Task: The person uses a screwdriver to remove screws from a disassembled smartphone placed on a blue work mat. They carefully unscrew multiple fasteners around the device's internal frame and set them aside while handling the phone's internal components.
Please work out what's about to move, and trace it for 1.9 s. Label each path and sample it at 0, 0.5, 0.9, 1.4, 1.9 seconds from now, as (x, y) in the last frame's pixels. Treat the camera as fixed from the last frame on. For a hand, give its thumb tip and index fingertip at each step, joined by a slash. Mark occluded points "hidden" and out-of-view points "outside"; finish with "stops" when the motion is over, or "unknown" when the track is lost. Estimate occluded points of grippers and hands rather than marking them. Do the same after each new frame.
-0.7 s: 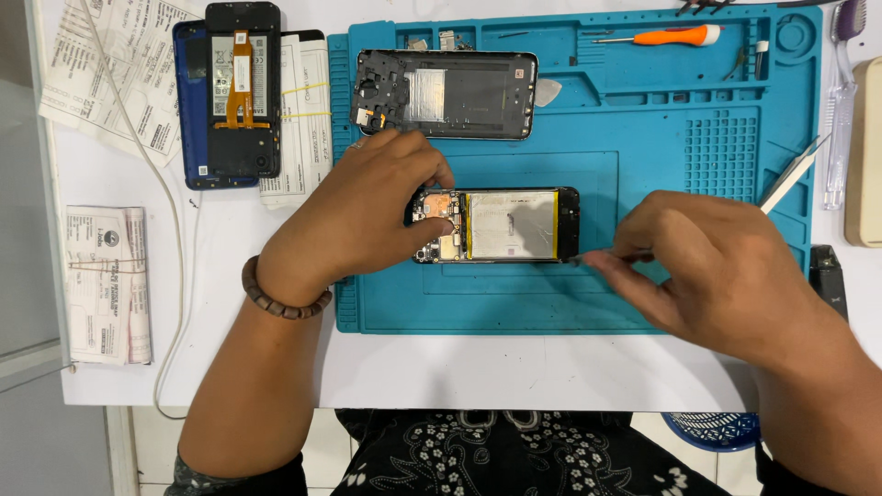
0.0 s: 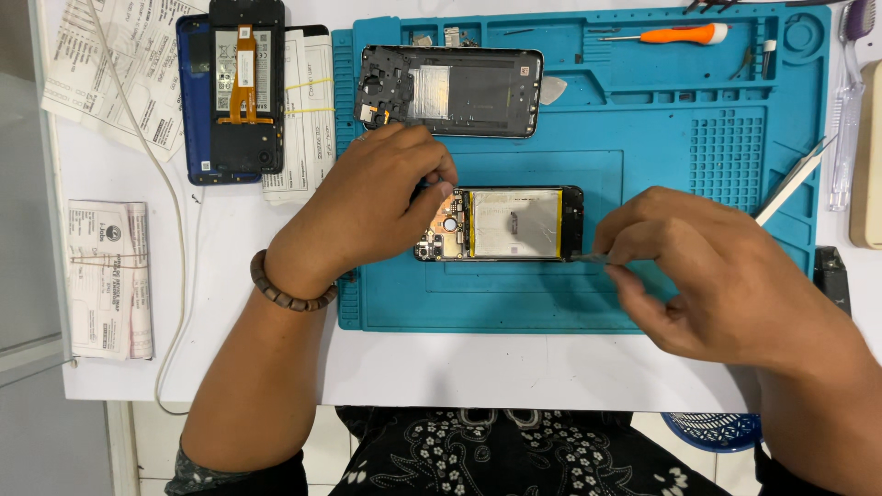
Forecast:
right hand: (612, 270)/(627, 260) (600, 262)/(626, 249) (590, 268)/(645, 238) (588, 287)/(645, 237) (588, 280)/(643, 239)

